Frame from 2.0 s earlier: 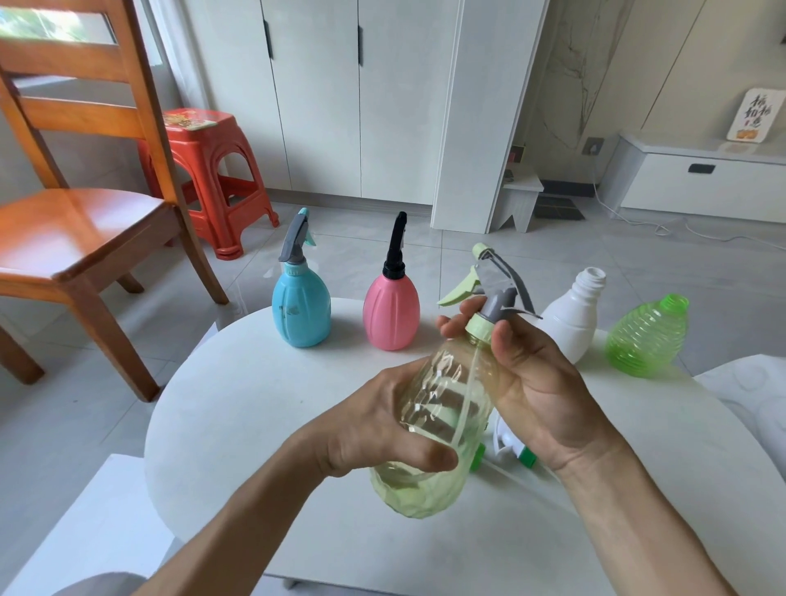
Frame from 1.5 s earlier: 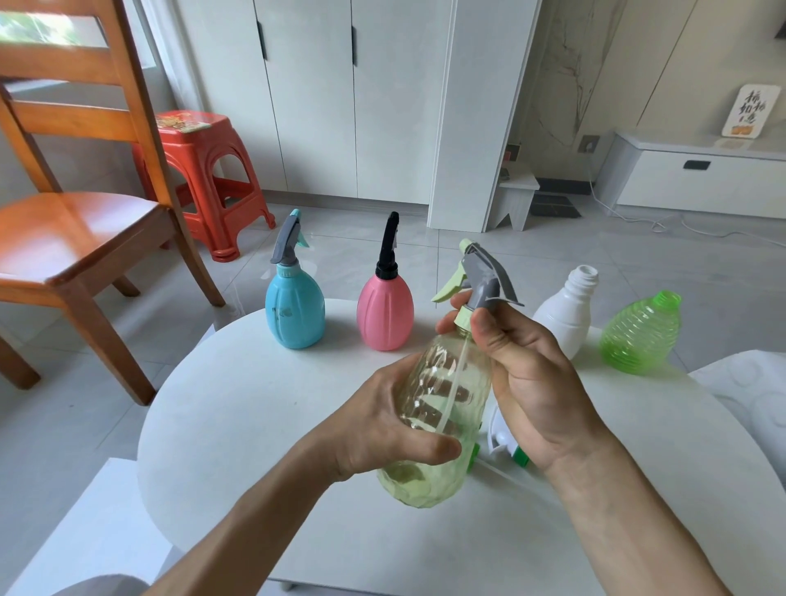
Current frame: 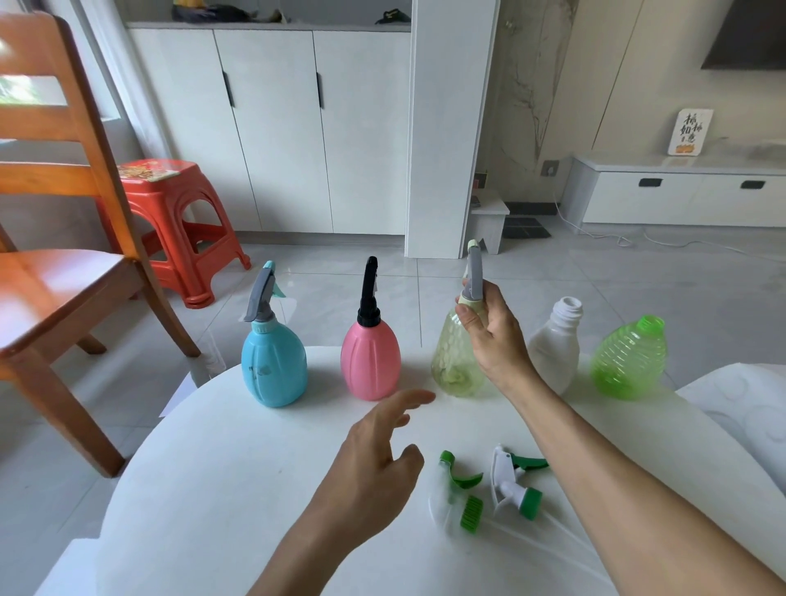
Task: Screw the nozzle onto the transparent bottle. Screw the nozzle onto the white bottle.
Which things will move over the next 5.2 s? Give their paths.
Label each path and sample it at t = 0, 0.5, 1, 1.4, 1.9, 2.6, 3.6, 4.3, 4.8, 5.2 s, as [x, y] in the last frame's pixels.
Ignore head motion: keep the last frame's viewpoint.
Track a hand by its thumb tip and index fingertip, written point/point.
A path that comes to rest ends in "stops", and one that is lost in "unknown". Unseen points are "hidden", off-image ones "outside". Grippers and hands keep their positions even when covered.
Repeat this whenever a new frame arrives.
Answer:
white bottle: [555, 347] [555, 347] [555, 347] [566, 350] [444, 432] [405, 408] [412, 428] [434, 446] [452, 462] [459, 453]
clear spray nozzle with green collar: [452, 492] [452, 492] [452, 492] [452, 492] [452, 492] [479, 428] [631, 347] [537, 372] [555, 367] [565, 378]
left hand: [411, 453]/[437, 398] [411, 464]/[444, 403] [419, 466]/[445, 409] [444, 454]/[448, 400] [463, 499]/[437, 397] [406, 464]/[386, 372] [411, 491]/[402, 389] [438, 510]/[430, 402] [463, 537]/[458, 425] [472, 526]/[459, 414]
right hand: [458, 303]/[463, 287] [448, 324]/[468, 282] [563, 315]/[602, 311] [586, 315]/[594, 318] [499, 438]/[489, 418] [486, 438]/[498, 403] [600, 367]/[593, 344] [512, 408]/[493, 371] [536, 401]/[498, 372] [510, 394]/[500, 380]

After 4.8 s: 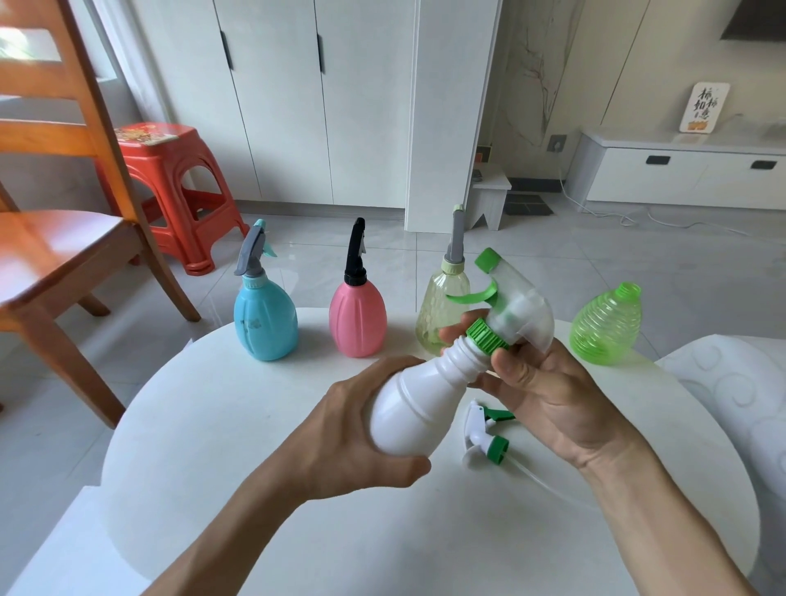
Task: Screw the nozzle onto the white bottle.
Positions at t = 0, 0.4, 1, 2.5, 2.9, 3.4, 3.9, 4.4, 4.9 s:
white bottle: [420, 402] [427, 394] [424, 384] [423, 391] [424, 380] [420, 382] [418, 376] [423, 375] [427, 372]
clear spray nozzle with green collar: [507, 307] [518, 319] [506, 301] [501, 309] [494, 293] [503, 303] [500, 301] [493, 299] [510, 323]
left hand: [425, 464]/[427, 369] [435, 457]/[429, 360] [432, 450]/[421, 352] [435, 452]/[428, 365] [439, 440]/[427, 353] [429, 438]/[421, 347] [426, 430]/[410, 340] [436, 431]/[421, 344] [408, 422]/[406, 341]
right hand: [492, 341]/[462, 318] [470, 336]/[465, 326] [485, 324]/[461, 310] [463, 334]/[462, 318] [481, 317]/[461, 322] [480, 313]/[463, 326] [477, 323]/[460, 322] stops

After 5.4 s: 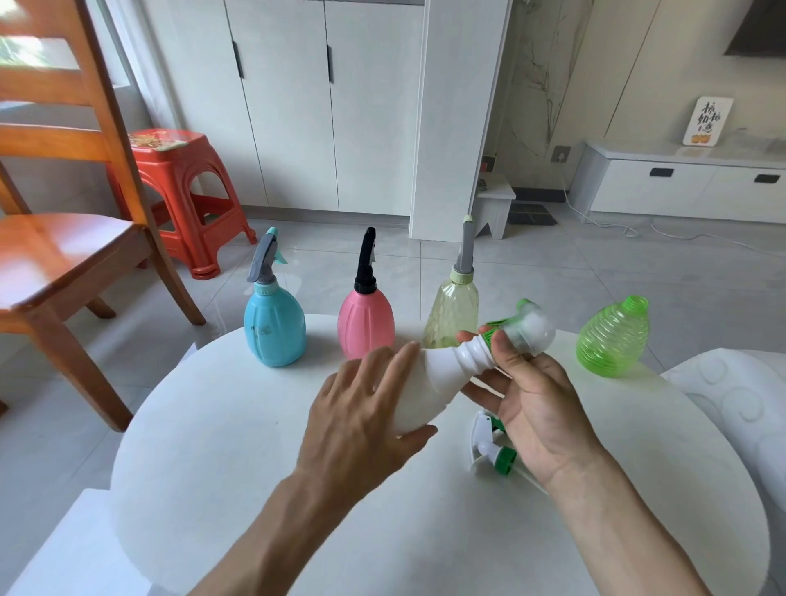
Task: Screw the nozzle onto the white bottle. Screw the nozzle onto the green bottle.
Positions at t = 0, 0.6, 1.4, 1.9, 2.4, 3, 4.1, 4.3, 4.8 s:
white bottle: [430, 382] [437, 394] [443, 391] [507, 352] [548, 323] [535, 332] stops
clear spray nozzle with green collar: [522, 329] [528, 314] [529, 304] [600, 264] [574, 245] [568, 257] stops
green ribbed bottle: [613, 338] [613, 338] [613, 338] [613, 338] [613, 338] [613, 338] [631, 336] [668, 324] [460, 431]
left hand: [434, 446]/[420, 350] [445, 467]/[427, 334] [444, 453]/[427, 340] [459, 449]/[437, 346] [448, 446]/[448, 371] [446, 443]/[448, 377] [443, 455]/[445, 390] [454, 450]/[456, 378] [476, 492]/[453, 369]
right hand: [493, 338]/[475, 334] [516, 334]/[487, 315] [501, 334]/[488, 323] [555, 287]/[560, 276] [549, 267]/[570, 258] [528, 295]/[557, 290] [597, 341]/[651, 319] [628, 323]/[686, 305] [433, 454]/[440, 399]

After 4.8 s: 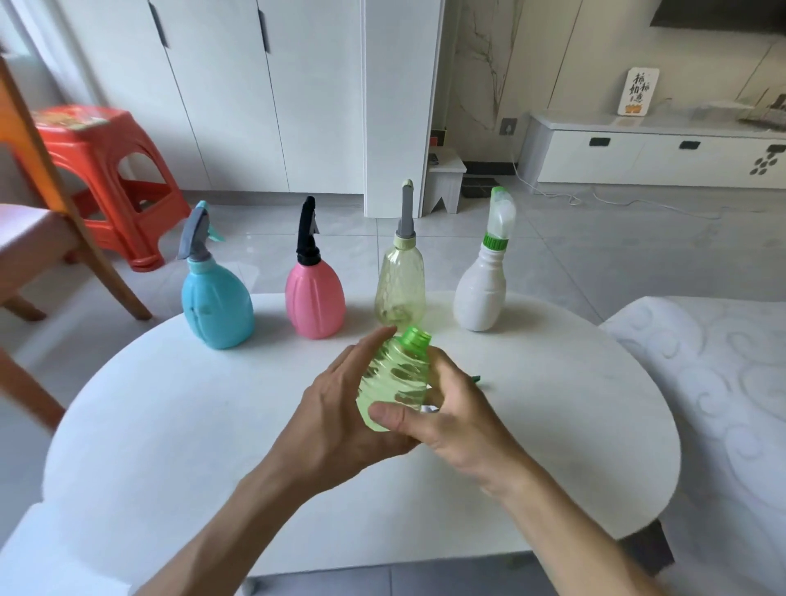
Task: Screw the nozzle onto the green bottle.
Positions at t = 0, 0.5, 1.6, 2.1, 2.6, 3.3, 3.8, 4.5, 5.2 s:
green ribbed bottle: [395, 379] [370, 369] [384, 379] [380, 374] [377, 374] [399, 382] [385, 374] [389, 380] [381, 372]
white spray nozzle with dark green trigger: [432, 407] [440, 398] [512, 297] [438, 312] [429, 306] [457, 324] [440, 320] [442, 320] [436, 314]
left hand: [421, 439]/[394, 327] [406, 431]/[378, 319] [384, 433]/[383, 339] [389, 426]/[381, 330] [394, 425]/[382, 330] [407, 434]/[407, 337] [390, 421]/[384, 336] [396, 429]/[393, 339] [394, 421]/[386, 330]
right hand: [376, 407]/[384, 357] [434, 412]/[445, 397] [504, 309]/[513, 289] [427, 334]/[434, 297] [424, 333]/[414, 311] [409, 326]/[429, 340] [410, 339]/[407, 344] [407, 344]/[413, 343] [416, 344]/[401, 329]

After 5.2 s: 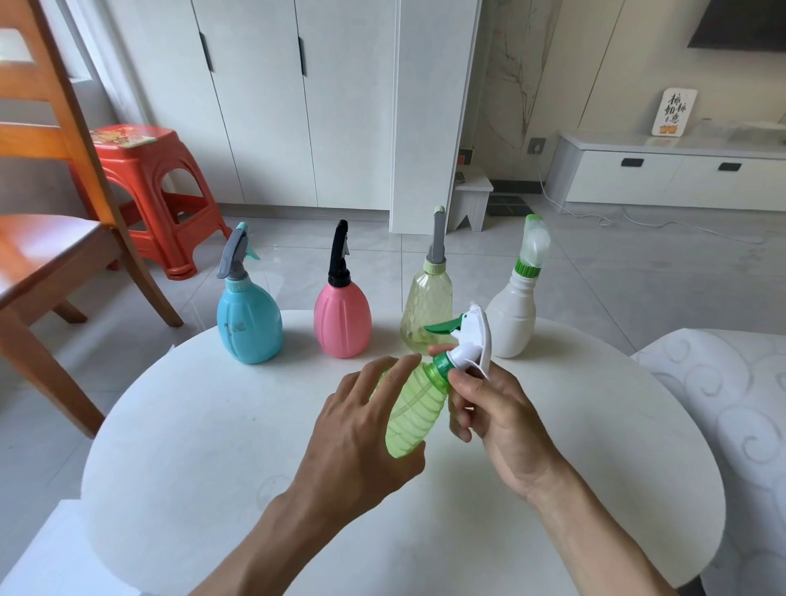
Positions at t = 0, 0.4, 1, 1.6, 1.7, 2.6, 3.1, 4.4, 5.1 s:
green ribbed bottle: [415, 409] [420, 412] [420, 410] [419, 410] [415, 407] [420, 388] [437, 392] [432, 412] [511, 389]
white spray nozzle with dark green trigger: [465, 343] [476, 346] [475, 349] [471, 345] [468, 343] [488, 319] [503, 310] [467, 320] [553, 297]
left hand: [420, 451]/[415, 359] [427, 450]/[419, 357] [425, 448]/[421, 355] [418, 447]/[419, 358] [415, 443]/[416, 357] [427, 430]/[403, 342] [460, 457]/[426, 337] [452, 454]/[421, 350] [465, 440]/[423, 336]
right hand: [445, 375]/[431, 358] [435, 374]/[432, 355] [447, 370]/[441, 361] [449, 360]/[435, 351] [448, 364]/[432, 352] [467, 350]/[448, 335] [495, 334]/[466, 323] [465, 346]/[439, 354] [540, 313]/[529, 317]

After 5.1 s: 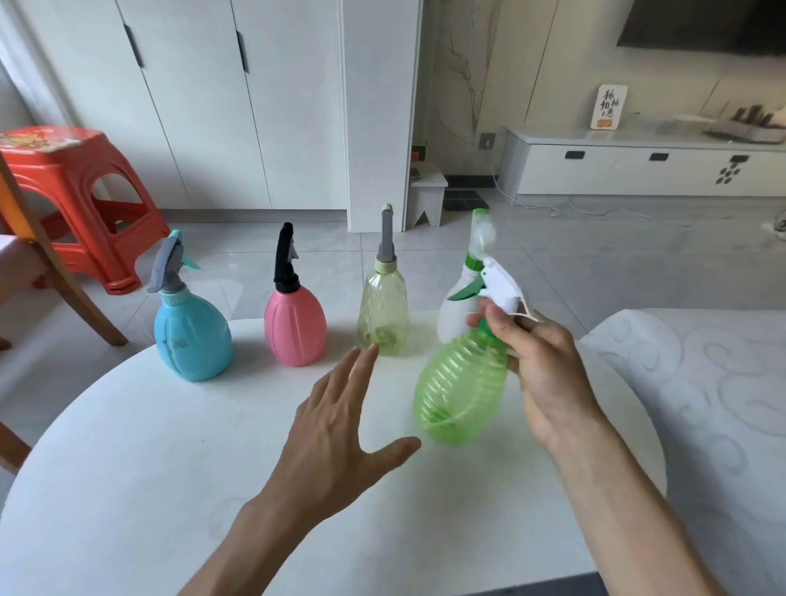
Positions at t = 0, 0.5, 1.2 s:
green ribbed bottle: [462, 385] [545, 299] [531, 310]
white spray nozzle with dark green trigger: [496, 290] [573, 230] [549, 251]
left hand: [419, 441]/[372, 338] [396, 465]/[389, 380] [389, 481]/[382, 413]
right hand: [485, 307]/[475, 311] [559, 244]/[567, 242] [531, 274]/[546, 269]

